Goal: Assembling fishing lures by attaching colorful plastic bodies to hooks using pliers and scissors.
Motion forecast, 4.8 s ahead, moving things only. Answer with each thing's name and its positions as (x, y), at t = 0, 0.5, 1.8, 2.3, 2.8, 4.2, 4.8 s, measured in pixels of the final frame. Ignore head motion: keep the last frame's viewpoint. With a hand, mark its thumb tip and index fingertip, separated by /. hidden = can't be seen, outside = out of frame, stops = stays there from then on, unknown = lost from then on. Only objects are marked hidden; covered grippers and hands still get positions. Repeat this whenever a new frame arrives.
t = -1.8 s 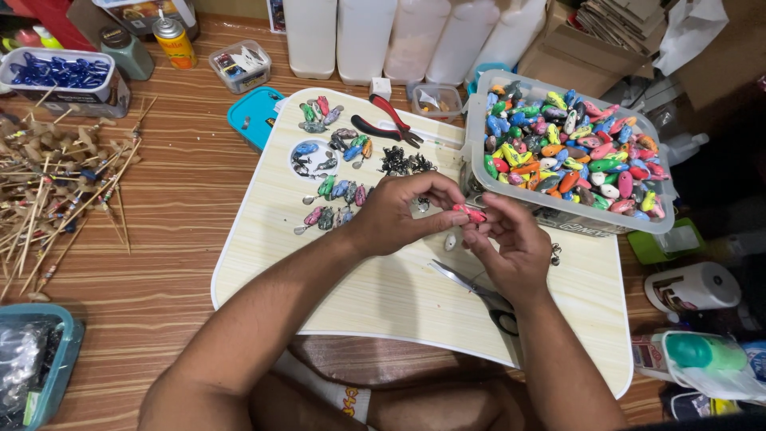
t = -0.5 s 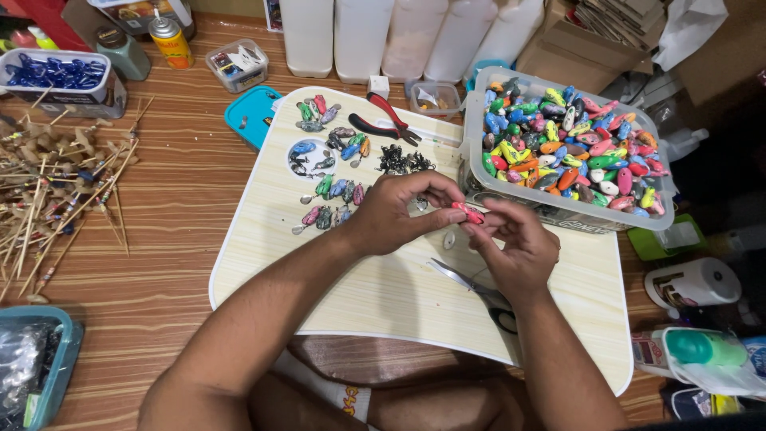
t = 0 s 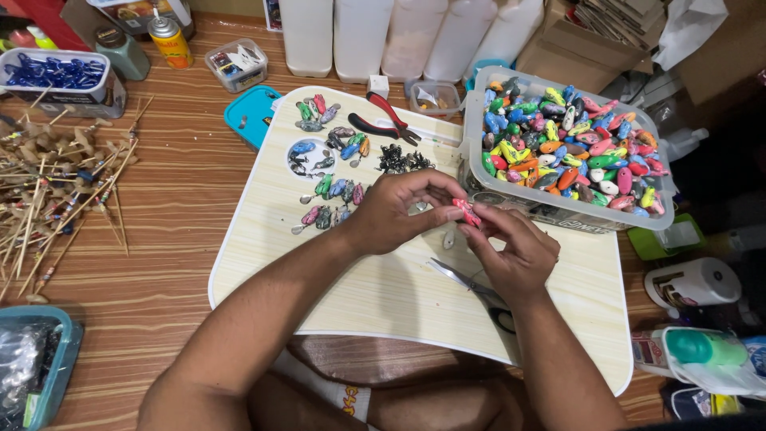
pink lure body: (467, 213) (462, 202) (460, 202) (462, 207) (461, 206) (457, 195) (452, 192)
red-handled long-nose pliers: hidden (460, 218) (460, 218) (460, 218) (460, 218) (460, 218) (475, 225)
left hand: (454, 215)/(462, 196) (447, 206)/(459, 184) (447, 197)/(463, 178) (451, 207)/(459, 185) (449, 211)/(453, 189) (446, 197)/(452, 177) (441, 186)/(454, 171)

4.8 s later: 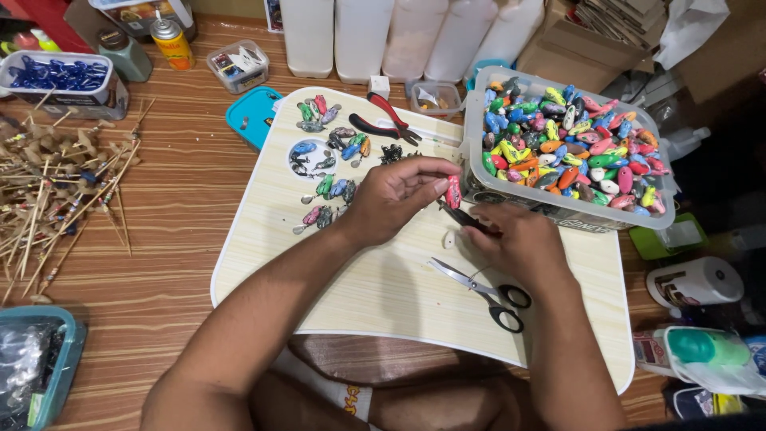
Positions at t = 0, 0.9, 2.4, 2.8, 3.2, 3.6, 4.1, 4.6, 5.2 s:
pink lure body: (454, 192) (448, 187) (454, 214) (457, 222) (460, 225) (471, 256) (441, 189) (440, 188) (458, 210)
red-handled long-nose pliers: (476, 224) (498, 219) (498, 241) (502, 249) (501, 245) (503, 260) (496, 234) (476, 230) hidden
left hand: (443, 185)/(455, 170) (450, 215)/(453, 166) (449, 233)/(467, 181) (450, 240)/(470, 185) (454, 249)/(471, 225) (457, 281)/(479, 263) (439, 201)/(453, 183) (442, 203)/(452, 180) (454, 223)/(469, 195)
right hand: (474, 229)/(477, 211) (498, 244)/(500, 241) (506, 256)/(498, 248) (506, 264)/(507, 267) (504, 259)/(484, 247) (492, 275)/(491, 272) (498, 252)/(493, 237) (479, 251)/(488, 234) (471, 223)/(472, 209)

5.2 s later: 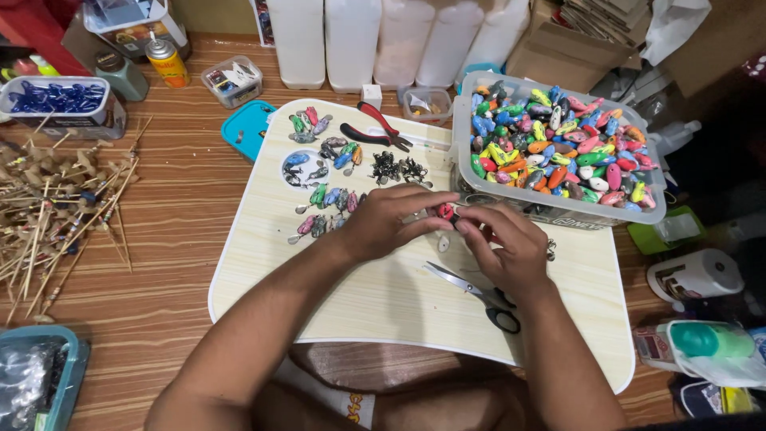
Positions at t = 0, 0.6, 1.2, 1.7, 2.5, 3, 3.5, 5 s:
pink lure body: (446, 212) (451, 219) (454, 215) (453, 214) (447, 212) (452, 210) (452, 210) (396, 222)
left hand: (443, 225)/(456, 196) (443, 229)/(461, 204) (448, 225)/(460, 204) (447, 223)/(460, 204) (446, 219)/(450, 203) (444, 215)/(449, 197) (443, 215)/(446, 196) (352, 216)/(359, 195)
right hand: (460, 224)/(459, 210) (454, 224)/(460, 213) (470, 225)/(475, 209) (465, 227)/(473, 210) (457, 226)/(460, 214) (452, 234)/(464, 204) (457, 234)/(469, 208) (396, 232)/(400, 217)

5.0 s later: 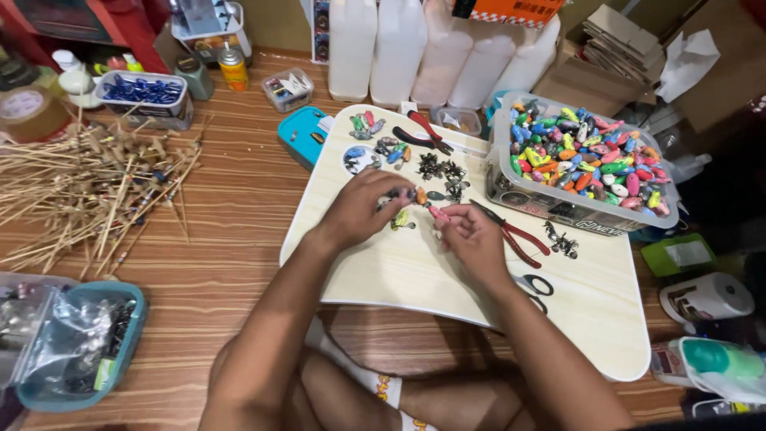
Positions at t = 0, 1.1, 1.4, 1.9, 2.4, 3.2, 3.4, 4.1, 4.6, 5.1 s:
pink lure body: (438, 215) (428, 218) stops
left hand: (405, 204)/(412, 187) (400, 234)/(402, 217) (404, 234)/(407, 214) (401, 234)/(405, 215) (399, 228)/(401, 217) (397, 231)/(402, 214) (396, 230)/(400, 214) (395, 229)/(397, 213) (405, 230)/(407, 214) (405, 232)/(409, 212)
right hand: (438, 224)/(442, 212) (425, 226)/(431, 217) (424, 226)/(430, 216) (422, 228)/(428, 217) (425, 227)/(430, 216) (422, 227)/(425, 214) (423, 223)/(426, 212) stops

